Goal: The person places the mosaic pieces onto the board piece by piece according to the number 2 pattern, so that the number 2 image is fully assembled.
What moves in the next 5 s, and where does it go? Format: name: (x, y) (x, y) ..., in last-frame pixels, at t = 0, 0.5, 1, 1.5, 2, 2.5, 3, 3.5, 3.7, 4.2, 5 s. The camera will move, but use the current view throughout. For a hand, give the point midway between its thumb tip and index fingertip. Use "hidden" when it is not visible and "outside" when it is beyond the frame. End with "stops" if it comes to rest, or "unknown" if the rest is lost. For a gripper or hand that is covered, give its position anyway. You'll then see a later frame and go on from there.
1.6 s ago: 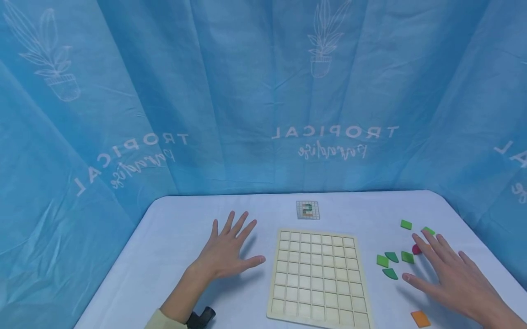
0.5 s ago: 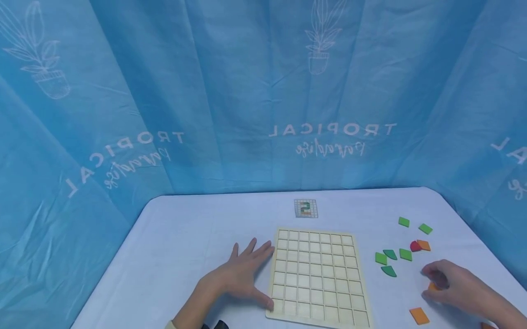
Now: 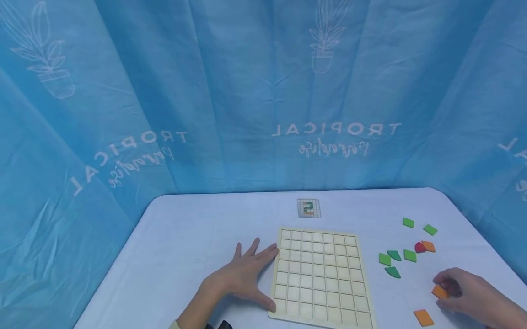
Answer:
orange square tile: (440, 292) (440, 293) (433, 288) (412, 270) (393, 262) (374, 253) (359, 249) (344, 245) (339, 244) (325, 243) (308, 243)
right hand: (428, 295) (427, 296) (417, 287) (398, 271) (380, 259) (363, 252) (349, 248) (335, 245) (330, 243) (316, 242) (299, 243)

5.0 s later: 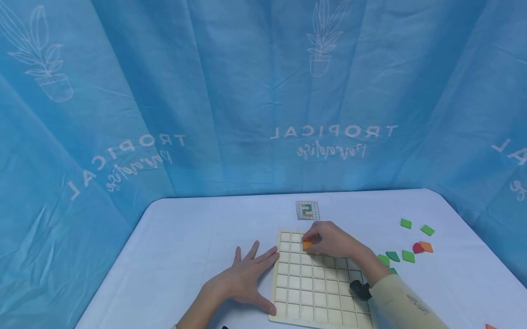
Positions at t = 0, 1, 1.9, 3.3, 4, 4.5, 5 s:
right hand: (298, 245) (297, 248) (311, 238) (365, 249) (371, 260) stops

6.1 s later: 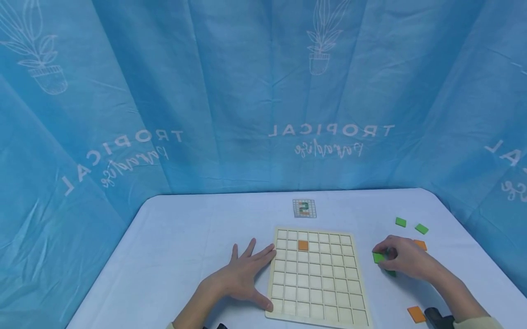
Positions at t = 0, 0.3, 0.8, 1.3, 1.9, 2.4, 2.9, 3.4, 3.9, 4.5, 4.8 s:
light green square tile: (380, 258) (378, 258) (368, 253) (352, 244) (337, 241) (327, 244) (317, 245) stops
right hand: (369, 258) (367, 259) (357, 252) (343, 243) (328, 241) (317, 243) (308, 244) (306, 246) (305, 246) (307, 246) (313, 243)

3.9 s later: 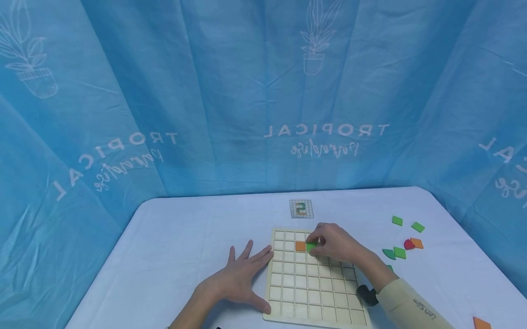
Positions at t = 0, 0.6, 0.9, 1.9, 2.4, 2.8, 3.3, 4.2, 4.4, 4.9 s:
right hand: (302, 247) (304, 246) (310, 244) (343, 241) (358, 244) (365, 242) (374, 247) (378, 252) stops

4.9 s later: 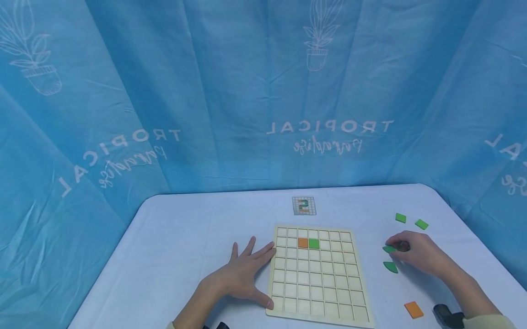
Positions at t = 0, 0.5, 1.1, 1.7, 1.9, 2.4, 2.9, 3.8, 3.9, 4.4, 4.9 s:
dark green quarter-circle tile: (390, 249) (388, 248) (388, 248) (384, 249) (381, 253) (381, 254) (374, 250) (345, 242) (343, 242) (332, 243) (326, 244)
right hand: (380, 249) (381, 249) (382, 250) (375, 253) (373, 254) (370, 256) (365, 250) (337, 242) (334, 242) (324, 244) (318, 244)

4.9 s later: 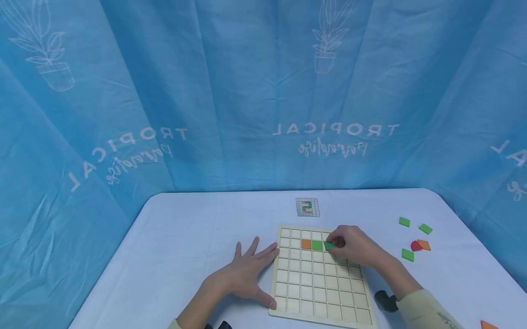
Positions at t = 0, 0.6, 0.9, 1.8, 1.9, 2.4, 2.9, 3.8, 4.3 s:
right hand: (321, 246) (321, 247) (324, 248) (354, 245) (358, 245) (374, 246) (388, 243) (397, 253) (394, 254)

